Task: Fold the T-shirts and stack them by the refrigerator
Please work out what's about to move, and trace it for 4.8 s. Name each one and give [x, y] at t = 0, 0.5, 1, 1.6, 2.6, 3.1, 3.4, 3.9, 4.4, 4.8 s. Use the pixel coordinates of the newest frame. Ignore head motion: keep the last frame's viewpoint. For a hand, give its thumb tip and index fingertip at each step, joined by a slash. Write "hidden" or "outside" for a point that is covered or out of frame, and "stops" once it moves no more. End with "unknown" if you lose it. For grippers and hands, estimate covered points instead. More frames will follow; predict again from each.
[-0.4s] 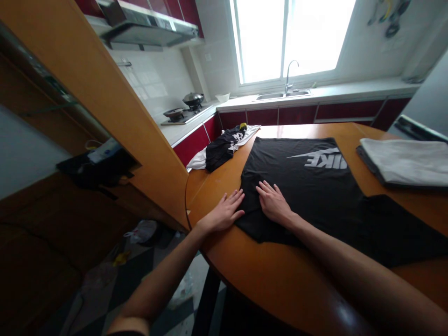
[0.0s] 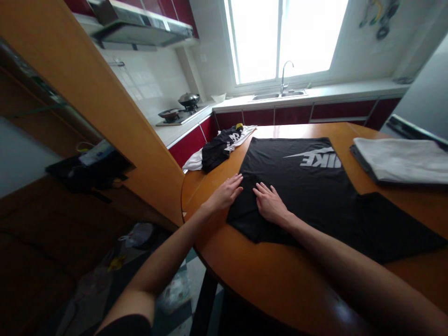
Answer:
black Nike T-shirt: [300, 189] [299, 189] [298, 189] [297, 188] [292, 187] [287, 185] [286, 184] [287, 181] [284, 180] [283, 181]
left hand: [243, 191]/[245, 180] [237, 178]/[241, 177] [230, 179]/[237, 177] [234, 177]/[239, 176] [252, 183]/[253, 172] [256, 190]/[257, 178] [264, 188]/[267, 180] [330, 180]/[329, 181] [323, 204]/[330, 196] [318, 204]/[328, 197]

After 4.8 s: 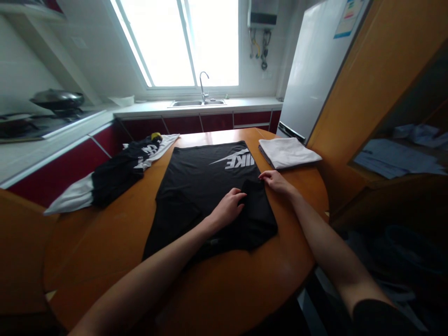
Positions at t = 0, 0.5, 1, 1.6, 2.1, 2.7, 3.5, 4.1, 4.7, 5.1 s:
left hand: [242, 204]/[248, 195] [278, 245]/[282, 222] [281, 256]/[286, 226] [282, 268]/[289, 235] [279, 245]/[285, 228] [263, 219]/[266, 210] [278, 251]/[280, 229] [280, 253]/[284, 230] [251, 217]/[252, 219] [275, 240]/[276, 221]
right hand: [262, 178]/[257, 179] [264, 177]/[262, 178] [264, 179]/[264, 184] [261, 181]/[262, 181] [260, 181]/[263, 183] [262, 178]/[253, 174] [261, 177]/[255, 175] [260, 177]/[255, 176] [253, 185]/[252, 179] [251, 187]/[252, 178]

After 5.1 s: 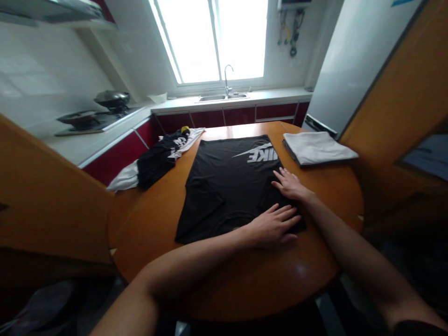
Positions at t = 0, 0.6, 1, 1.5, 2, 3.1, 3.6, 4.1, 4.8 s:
left hand: [298, 236]/[301, 217] [291, 226]/[298, 214] [262, 201]/[263, 207] [297, 249]/[301, 220] [303, 257]/[305, 221] [308, 270]/[309, 230] [296, 244]/[301, 220] [212, 189]/[214, 179] [211, 194]/[212, 181]
right hand: [273, 182]/[274, 172] [276, 176]/[277, 169] [275, 175]/[277, 168] [274, 174]/[277, 167] [273, 175]/[277, 168] [289, 159]/[274, 168] [282, 167]/[275, 162] [264, 181]/[266, 170] [269, 178]/[270, 169]

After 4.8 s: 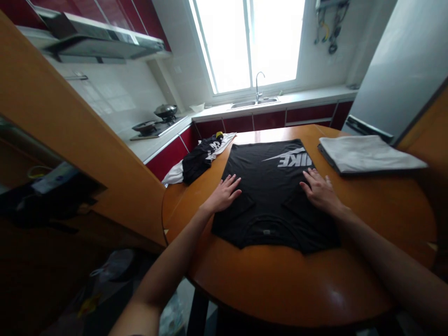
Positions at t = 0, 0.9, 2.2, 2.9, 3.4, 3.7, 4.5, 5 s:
black Nike T-shirt: [269, 190] [264, 186] [266, 188] [266, 188] [268, 189] [268, 201] [267, 187] [267, 184]
left hand: [242, 193]/[242, 181] [226, 186]/[223, 178] [220, 232]/[227, 226] [219, 233]/[225, 236] [217, 233]/[221, 238] [210, 252]/[213, 261] [231, 187]/[229, 189] [230, 181]/[230, 179]
right hand: [301, 183]/[302, 174] [333, 171]/[325, 167] [328, 228]/[319, 225] [336, 244]/[327, 242] [340, 246]/[332, 248] [359, 267]/[353, 271] [312, 183]/[312, 186] [305, 171]/[305, 174]

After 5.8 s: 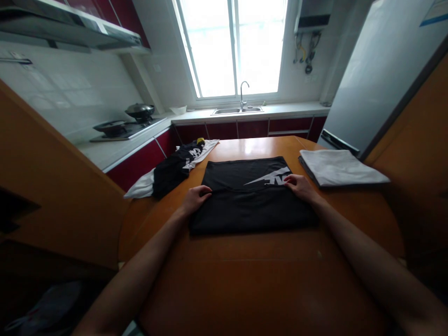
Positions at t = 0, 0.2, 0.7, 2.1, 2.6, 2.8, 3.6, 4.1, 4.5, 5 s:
black Nike T-shirt: [251, 196] [251, 196] [250, 195] [250, 221] stops
left hand: [212, 194]/[212, 192] [212, 193]/[212, 191] [221, 204]/[224, 193] [174, 272]/[184, 270] [199, 211]/[199, 211] [202, 211]/[201, 213] [205, 211]/[207, 205] [219, 237]/[222, 219] [208, 236]/[212, 220] [175, 284]/[187, 277]

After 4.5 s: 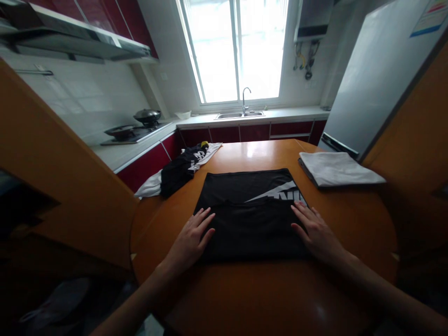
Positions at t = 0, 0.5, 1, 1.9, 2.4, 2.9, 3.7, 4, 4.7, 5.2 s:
black Nike T-shirt: [252, 216] [252, 217] [253, 217] [253, 221] [253, 225] [254, 211] [254, 212] [253, 213] [251, 184] [251, 208]
left hand: [213, 230]/[216, 216] [183, 272]/[194, 266] [178, 271]/[190, 265] [174, 264]/[190, 261] [164, 241]/[168, 232] [205, 189]/[208, 186] [210, 191]/[209, 192] [211, 193]/[208, 194] [192, 176]/[191, 171] [187, 185]/[187, 184]
right hand: [293, 225]/[288, 208] [317, 260]/[304, 242] [328, 260]/[315, 257] [337, 252]/[325, 250] [341, 215]/[338, 207] [293, 183]/[291, 182] [288, 184]/[288, 185] [288, 188]/[288, 187] [302, 167]/[304, 166] [305, 175]/[305, 175]

